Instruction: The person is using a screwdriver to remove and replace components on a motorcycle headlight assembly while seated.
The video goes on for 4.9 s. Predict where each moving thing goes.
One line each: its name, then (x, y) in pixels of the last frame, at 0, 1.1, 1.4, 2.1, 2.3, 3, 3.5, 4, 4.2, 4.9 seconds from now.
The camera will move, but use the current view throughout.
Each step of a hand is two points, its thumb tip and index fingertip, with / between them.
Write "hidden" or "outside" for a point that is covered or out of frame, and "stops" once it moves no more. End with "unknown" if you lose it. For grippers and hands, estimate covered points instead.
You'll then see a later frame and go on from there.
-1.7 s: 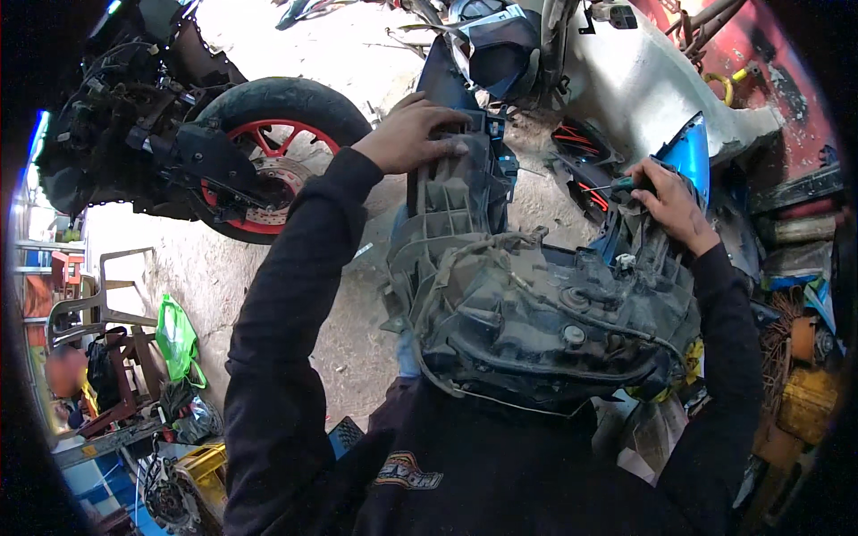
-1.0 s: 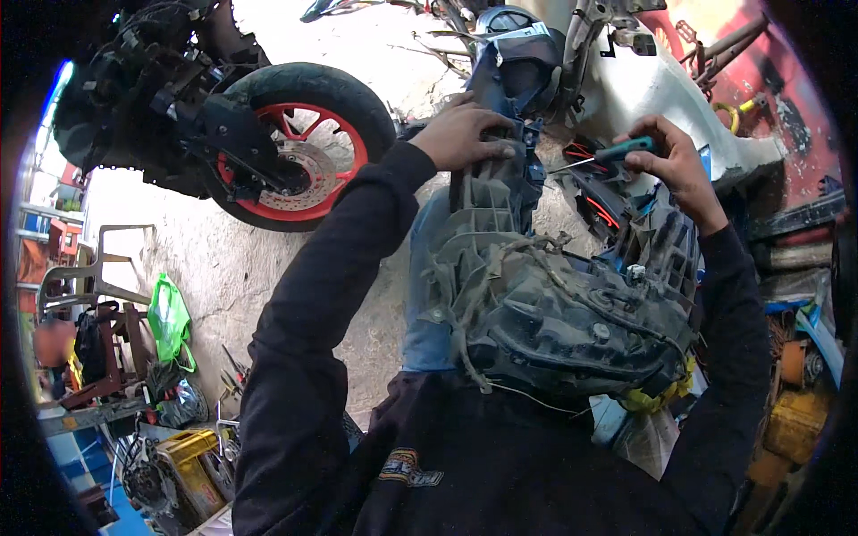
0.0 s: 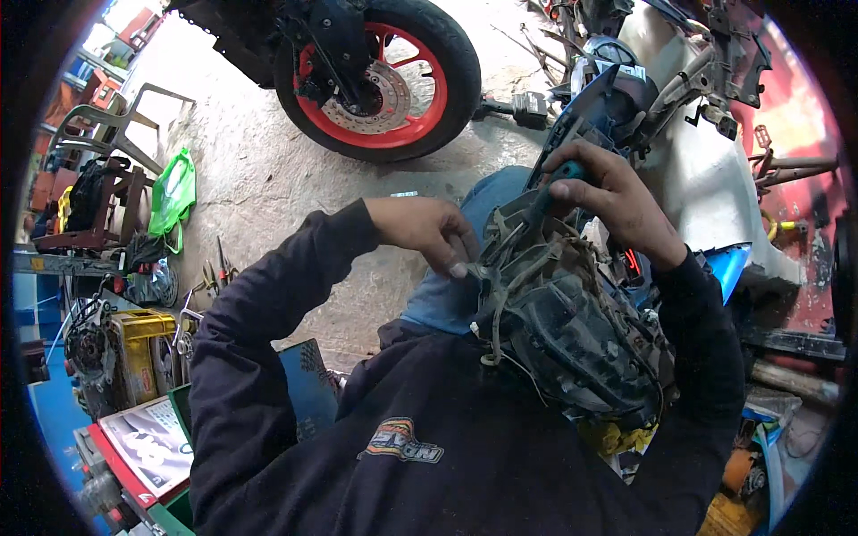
dusty black motorcycle headlight assembly: (570, 308) (589, 264) (592, 263) (588, 266) (588, 266) (587, 266) (585, 269) stops
teal-handled screwdriver: (539, 205) (604, 148) (609, 149) (600, 155) (600, 156) (596, 158) (583, 161) stops
left hand: (457, 277)/(467, 262) (527, 166)/(538, 173) (522, 145)/(537, 172) (517, 194)/(532, 184) (518, 194)/(533, 184) (516, 193)/(531, 184) (510, 202)/(528, 192) (509, 206)/(523, 192) (508, 214)/(525, 192) (508, 214)/(522, 189)
right hand: (556, 187)/(552, 174) (641, 126)/(627, 120) (646, 126)/(632, 120) (634, 131)/(622, 125) (632, 135)/(621, 125) (635, 133)/(619, 126) (597, 130)/(607, 140) (604, 141)/(597, 137) (608, 149)/(605, 154) (604, 157)/(593, 140)

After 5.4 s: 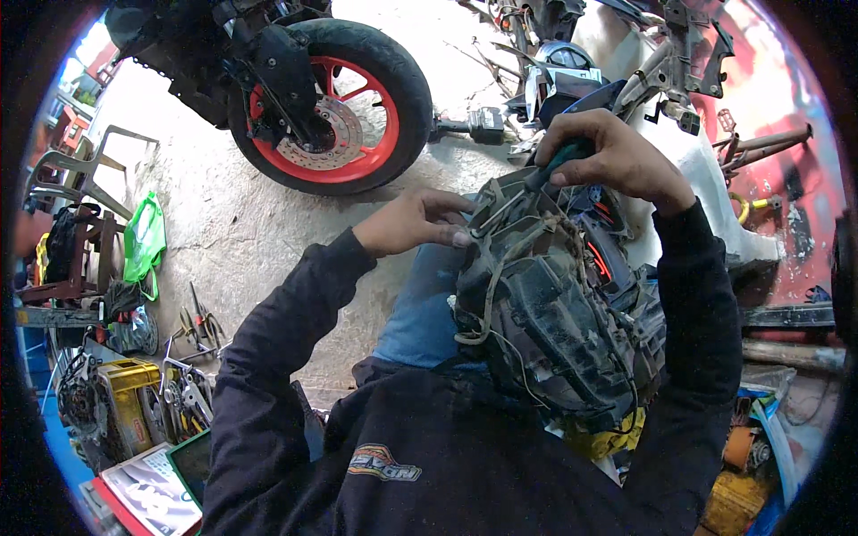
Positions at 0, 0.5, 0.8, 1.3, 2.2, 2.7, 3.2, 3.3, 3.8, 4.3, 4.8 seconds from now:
teal-handled screwdriver: (531, 186) (533, 194) (538, 196) (535, 194) (538, 187) (461, 214) (443, 227) (448, 228) (444, 235) (431, 251) (458, 199)
small metal bracket with screw: hidden hidden hidden hidden (461, 247) (461, 244) (456, 249) (459, 250) (458, 252) (460, 237) (462, 221)
left hand: (465, 244)/(475, 210) (463, 248)/(474, 210) (462, 244)/(476, 210) (454, 243)/(469, 213) (446, 245)/(465, 241) (444, 247)/(467, 239) (443, 249)/(458, 243) (446, 253)/(459, 246) (445, 255)/(462, 247) (430, 248)/(455, 236) (451, 229)/(463, 210)
right hand: (556, 186)/(544, 164) (552, 196)/(545, 181) (555, 205)/(550, 182) (559, 200)/(545, 174) (562, 202)/(549, 173) (493, 228)/(496, 207) (492, 229)/(479, 214) (492, 231)/(479, 216) (489, 232)/(484, 221) (482, 238)/(468, 222) (491, 224)/(487, 203)

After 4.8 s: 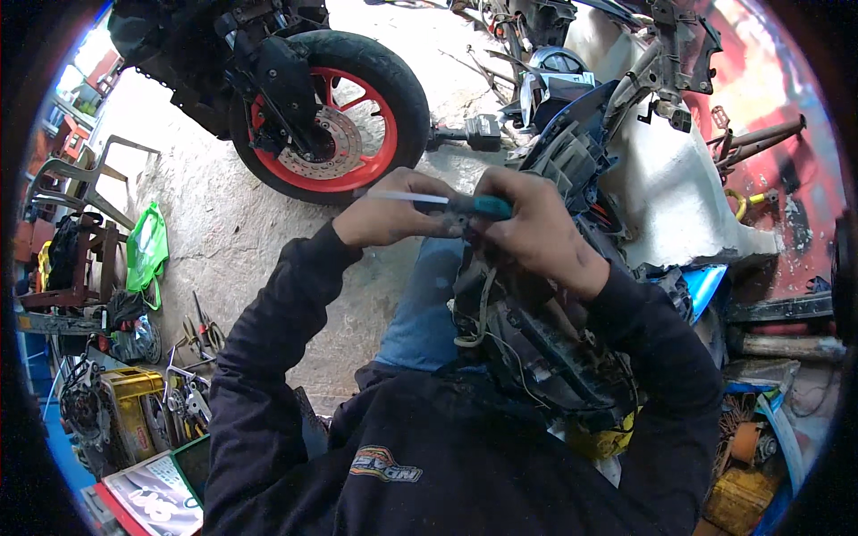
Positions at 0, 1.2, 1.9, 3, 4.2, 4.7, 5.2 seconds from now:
teal-handled screwdriver: (453, 202) (611, 125) (638, 175) (649, 196) (643, 201) (662, 219) (671, 259)
small metal bracket with screw: (459, 224) (570, 169) (583, 181) (576, 176) (579, 176) (612, 185) hidden
left hand: (448, 233)/(459, 214) (580, 191)/(577, 165) (587, 190)/(576, 169) (580, 182)/(574, 162) (583, 187)/(586, 165) (608, 197)/(619, 178) (631, 220)/(645, 203)
right hand: (486, 226)/(481, 206) (581, 162)/(596, 152) (656, 182)/(656, 180) (668, 206)/(671, 192) (654, 203)/(655, 205) (666, 220)/(668, 229) (672, 257)/(667, 276)

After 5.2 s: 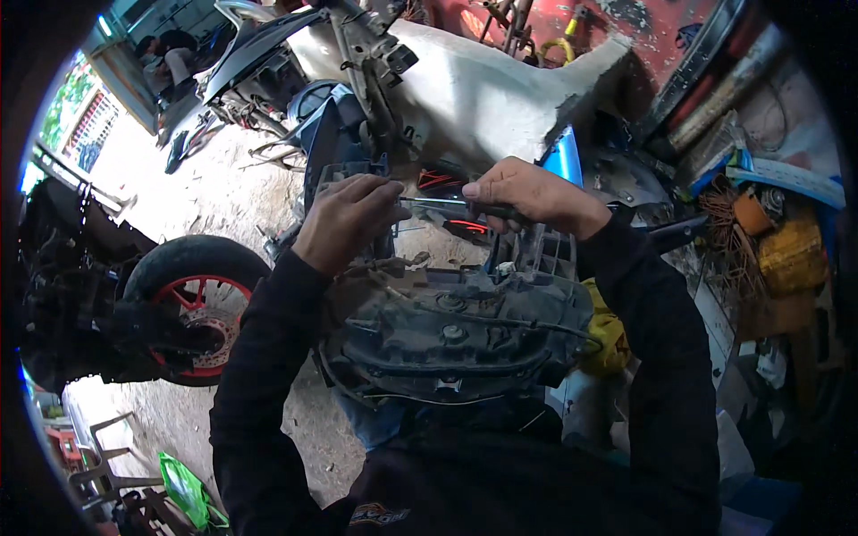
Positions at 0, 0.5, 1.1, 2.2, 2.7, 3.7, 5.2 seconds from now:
teal-handled screwdriver: (469, 204) (502, 203) (498, 213) (585, 158) (640, 193) (627, 165) (686, 143)
small metal bracket with screw: hidden hidden hidden (556, 182) (591, 137) (581, 124) (564, 114)
dark blue fairing panel with white and red graphics: (657, 234) (657, 234) (657, 234) (657, 234) (647, 239) (639, 224) (641, 154)
left hand: (401, 215)/(395, 189) (434, 205)/(440, 178) (427, 212)/(436, 187) (546, 190)/(547, 172) (600, 144)/(597, 132) (578, 116)/(571, 116) (564, 113)/(562, 109)
right hand: (466, 203)/(483, 219) (499, 197)/(504, 215) (495, 195)/(493, 222) (580, 172)/(569, 177) (625, 192)/(624, 191) (609, 160)/(609, 166) (681, 123)/(672, 120)

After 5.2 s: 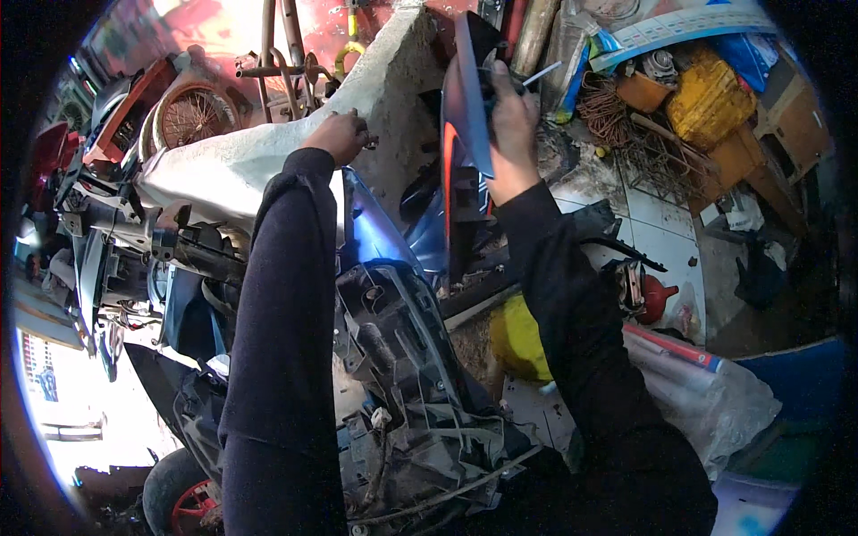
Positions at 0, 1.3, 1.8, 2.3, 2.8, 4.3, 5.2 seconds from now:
teal-handled screwdriver: (521, 84) hidden (482, 93) (442, 93) (425, 122) (420, 140) (485, 176)
small metal bracket with screw: (370, 141) (379, 143) (368, 129) (359, 124) (374, 104) (387, 126) (471, 154)
dark blue fairing panel with white and red graphics: (465, 147) (536, 147) (456, 125) (418, 127) (414, 149) (444, 179) (444, 179)
left hand: (368, 140)/(366, 136) (373, 139)/(365, 138) (370, 128)/(364, 127) (364, 116)/(356, 122) (368, 92)/(367, 101) (387, 119)/(374, 126) (342, 131)/(357, 106)
right hand: (500, 65)/(488, 67) (567, 59)/(547, 59) (463, 72)/(469, 90) (420, 80)/(435, 94) (404, 115)/(420, 126) (392, 133)/(390, 132) (473, 158)/(471, 155)

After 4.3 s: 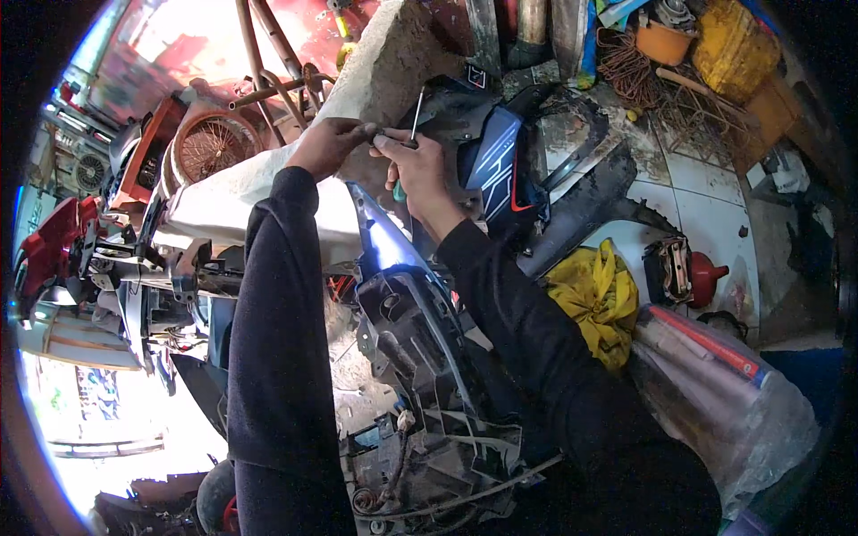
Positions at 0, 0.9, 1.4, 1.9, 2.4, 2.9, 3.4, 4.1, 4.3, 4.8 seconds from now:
dusty black motorcycle headlight assembly: (413, 429) (413, 429) (413, 429) (413, 429) (413, 429) (413, 429) (391, 453) (372, 472) (367, 488) (367, 488)
teal-handled screwdriver: (412, 141) (500, 162) (499, 163) (507, 157) (518, 144) (364, 216) (315, 352) (279, 429) (282, 444) (276, 445)
small metal bracket with screw: (375, 133) (482, 141) (474, 140) (472, 146) (481, 144) (326, 258) (313, 382) (293, 452) (294, 463) (288, 467)
left hand: (373, 125)/(366, 132) (335, 145)/(346, 114) (337, 147)/(347, 116) (348, 154)/(353, 121) (325, 233)/(334, 189) (285, 337)/(290, 312) (248, 409)/(244, 384) (277, 453)/(266, 428) (289, 473)/(279, 448) (291, 481)/(287, 469)
right hand: (379, 140)/(379, 138) (483, 145)/(482, 141) (477, 145)/(478, 143) (476, 153)/(477, 149) (480, 149)/(482, 138) (337, 256)/(341, 240) (320, 387)/(316, 372) (295, 455)/(293, 439) (297, 468)/(296, 455) (291, 473)/(292, 457)

